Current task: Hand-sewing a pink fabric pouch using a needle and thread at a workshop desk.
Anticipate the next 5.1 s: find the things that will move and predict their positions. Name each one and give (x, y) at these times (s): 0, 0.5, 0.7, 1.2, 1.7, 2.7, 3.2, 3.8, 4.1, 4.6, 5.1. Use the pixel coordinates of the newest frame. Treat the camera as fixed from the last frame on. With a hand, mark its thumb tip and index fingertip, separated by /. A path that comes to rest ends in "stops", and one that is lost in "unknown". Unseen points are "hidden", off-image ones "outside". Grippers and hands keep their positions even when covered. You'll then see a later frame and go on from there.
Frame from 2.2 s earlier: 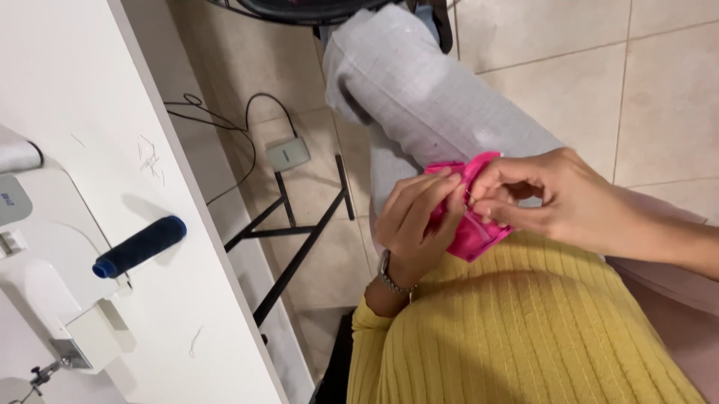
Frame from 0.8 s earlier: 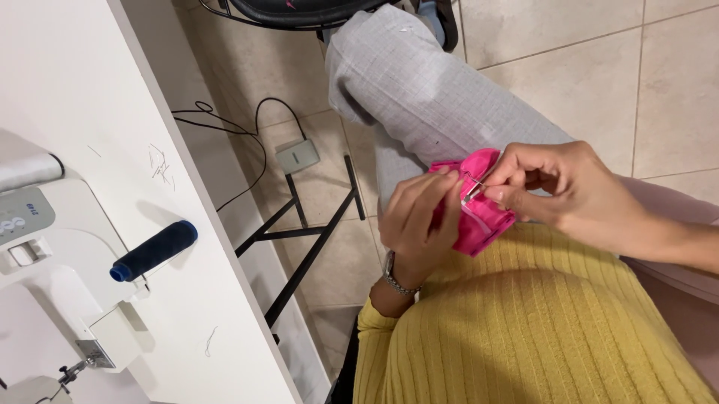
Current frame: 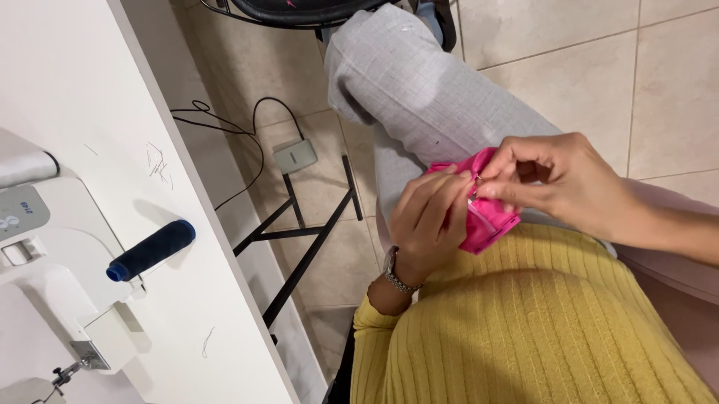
pink zippered pouch with dark stitching: (479, 204) (479, 205) (482, 205) (480, 205) (477, 205) (473, 209) (270, 391) outside outside outside outside
sewing needle with dark thread: (476, 189) (485, 188) (485, 192) (480, 195) (485, 192) (471, 196) (351, 283) (257, 352) (222, 378) (224, 371) outside
left hand: (463, 181)/(467, 179) (466, 181)/(467, 180) (468, 184)/(471, 182) (469, 189)/(475, 185) (466, 189)/(471, 184) (453, 188)/(452, 188) (274, 394)/(265, 397) (220, 400)/(215, 401) (221, 398)/(215, 399) (223, 397)/(217, 397) outside
right hand: (489, 192)/(484, 193) (503, 212)/(498, 216) (502, 207)/(497, 212) (493, 200)/(493, 202) (507, 219)/(500, 224) (483, 204)/(477, 196) (267, 379)/(264, 379) (221, 384)/(227, 377) (219, 380)/(227, 376) (232, 364)/(223, 371) outside

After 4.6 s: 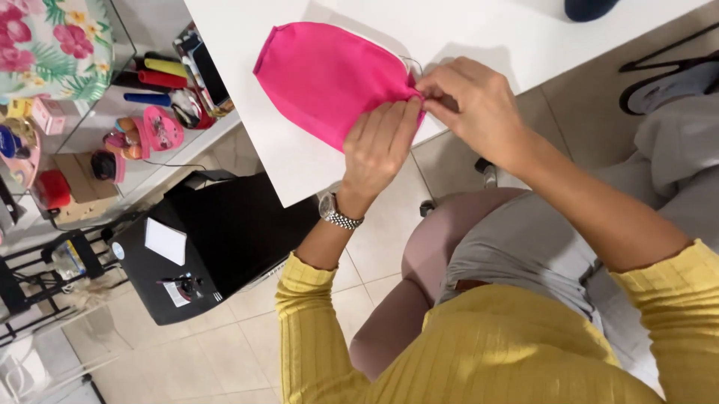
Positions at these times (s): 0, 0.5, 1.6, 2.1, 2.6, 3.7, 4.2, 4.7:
pink zippered pouch with dark stitching: (335, 83) (411, 173) outside outside outside outside outside outside
sewing needle with dark thread: (417, 88) (545, 90) hidden hidden hidden hidden outside outside
left hand: (411, 108)/(410, 101) (359, 161)/(371, 168) outside outside outside outside outside outside
right hand: (423, 95)/(425, 90) (575, 89)/(567, 96) outside outside outside outside outside outside

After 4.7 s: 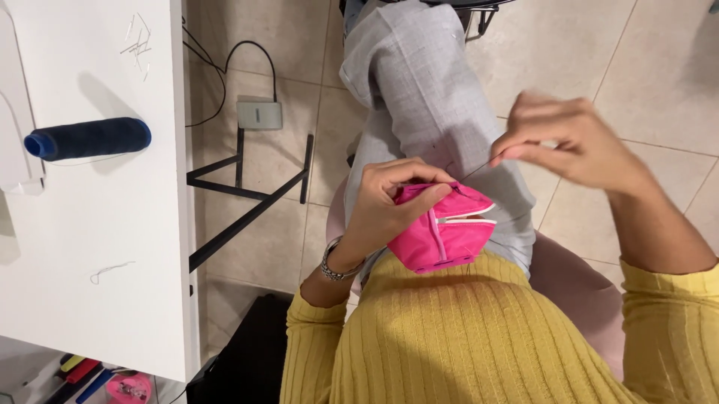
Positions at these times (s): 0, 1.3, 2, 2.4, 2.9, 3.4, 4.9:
pink zippered pouch with dark stitching: (443, 228) (444, 233) (439, 236) (435, 230) (436, 175) (415, 147) (415, 147)
small metal scissors: hidden hidden hidden hidden hidden outside (519, 7)
left hand: (447, 186)/(452, 185) (452, 198)/(451, 199) (448, 193)/(450, 195) (442, 187)/(443, 192) (462, 125)/(474, 100) (470, 22)/(492, 9) outside
right hand: (500, 164)/(487, 163) (703, 14)/(712, 55) (475, 191)/(465, 181) (510, 109)/(517, 109) unknown

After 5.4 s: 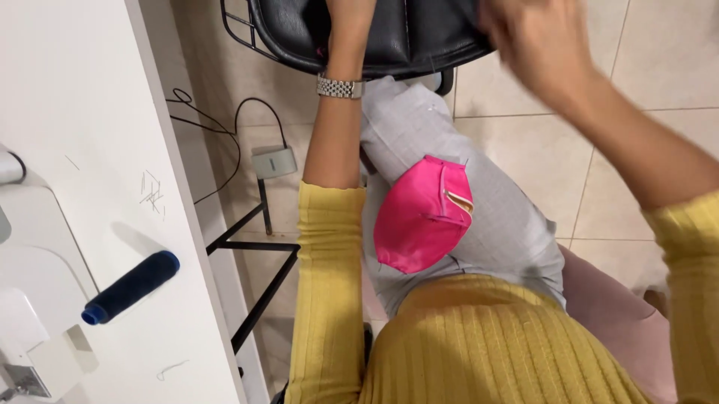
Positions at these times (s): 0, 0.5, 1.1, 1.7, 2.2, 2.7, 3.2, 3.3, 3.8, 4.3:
pink zippered pouch with dark stitching: (422, 215) (426, 226) (450, 280) (467, 321) (453, 300) (451, 308) (452, 310) (451, 306) (450, 319) (401, 235)
left hand: outside (409, 17)/(411, 22) (452, 257)/(454, 250) (478, 305)/(474, 297) (455, 368)/(455, 355) (455, 369)/(457, 366) (435, 369)/(421, 362) (461, 357)/(440, 353) (416, 303)/(421, 296) (337, 220)/(345, 199)
right hand: (513, 16)/(515, 20) (458, 204)/(462, 188) (483, 273)/(492, 261) (488, 322)/(486, 284) (504, 356)/(493, 359) (499, 353)/(488, 357) (499, 347)/(490, 352) (494, 342)/(488, 347) (491, 296)/(473, 266) (460, 286)/(462, 255)

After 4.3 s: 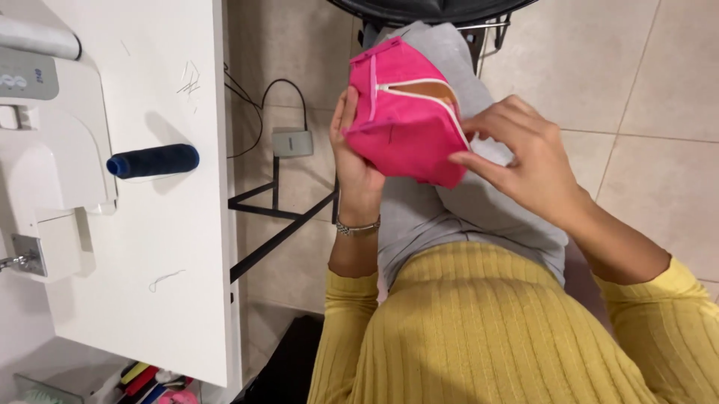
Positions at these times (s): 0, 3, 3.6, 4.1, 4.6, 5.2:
pink zippered pouch with dark stitching: (407, 112) outside hidden hidden hidden hidden
pink zippered pouch with white stitching: hidden (351, 111) (463, 231) (490, 259) (496, 253) (493, 244)
left hand: (349, 96)/(359, 89) (348, 156)/(330, 133) (500, 392)/(502, 322) (487, 237)/(485, 225) (488, 216)/(486, 207) (481, 209)/(484, 205)

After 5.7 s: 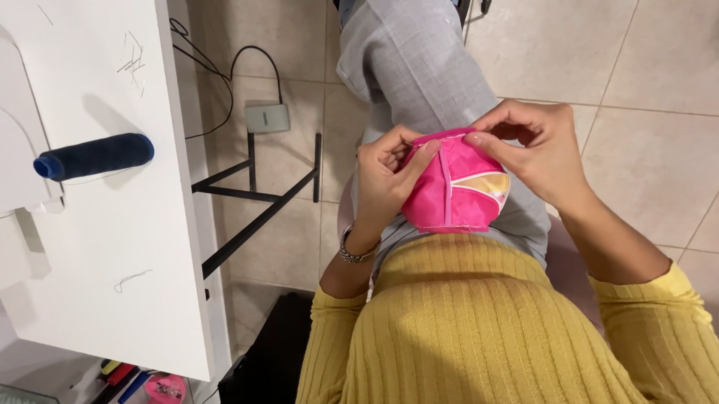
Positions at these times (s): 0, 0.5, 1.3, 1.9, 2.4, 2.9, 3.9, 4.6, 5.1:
pink zippered pouch with white stitching: (455, 183) (452, 188) (455, 194) (462, 195) (463, 197) (459, 200) (452, 203) (382, 281) (386, 262)
left hand: (435, 142)/(432, 153) (456, 145)/(445, 154) (468, 141)/(467, 130) (465, 142)/(472, 138) (457, 150)/(470, 149) (454, 154)/(461, 151) (458, 162)/(457, 152) (382, 259)/(378, 252) (371, 237)/(375, 215)
right hand: (466, 140)/(467, 130) (467, 136)/(465, 136) (461, 145)/(467, 142) (467, 147)/(466, 143) (468, 139)/(463, 142) (462, 152)/(462, 141) (461, 154)/(468, 152) (237, 90)/(221, 90) unknown

